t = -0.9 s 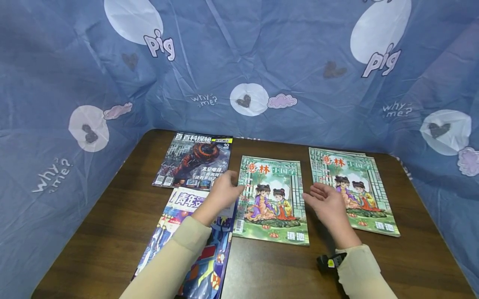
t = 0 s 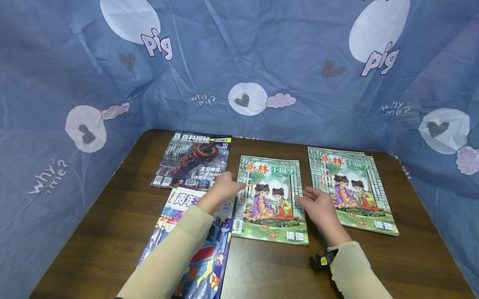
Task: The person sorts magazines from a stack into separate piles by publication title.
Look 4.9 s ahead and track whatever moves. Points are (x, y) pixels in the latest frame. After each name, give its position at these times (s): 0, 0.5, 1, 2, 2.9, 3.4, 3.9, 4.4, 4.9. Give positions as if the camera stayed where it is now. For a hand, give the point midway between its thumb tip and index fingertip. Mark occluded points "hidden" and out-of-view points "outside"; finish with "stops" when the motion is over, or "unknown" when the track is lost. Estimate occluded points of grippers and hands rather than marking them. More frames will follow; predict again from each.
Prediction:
green illustrated Yilin magazine: (270, 199) (270, 198) (272, 198) (276, 195) (306, 198) (324, 194) (340, 195) (351, 192) (358, 189)
left hand: (238, 180) (241, 182) (245, 178) (245, 175) (273, 176) (290, 174) (304, 178) (310, 179) (315, 181)
right hand: (296, 190) (296, 190) (297, 189) (300, 189) (331, 195) (347, 191) (362, 192) (369, 188) (376, 186)

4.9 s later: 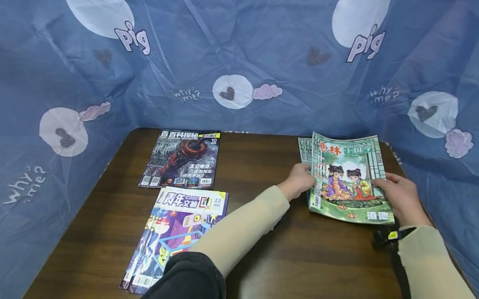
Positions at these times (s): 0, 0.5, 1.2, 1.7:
left hand: (306, 173) (305, 176) (299, 180) (293, 166)

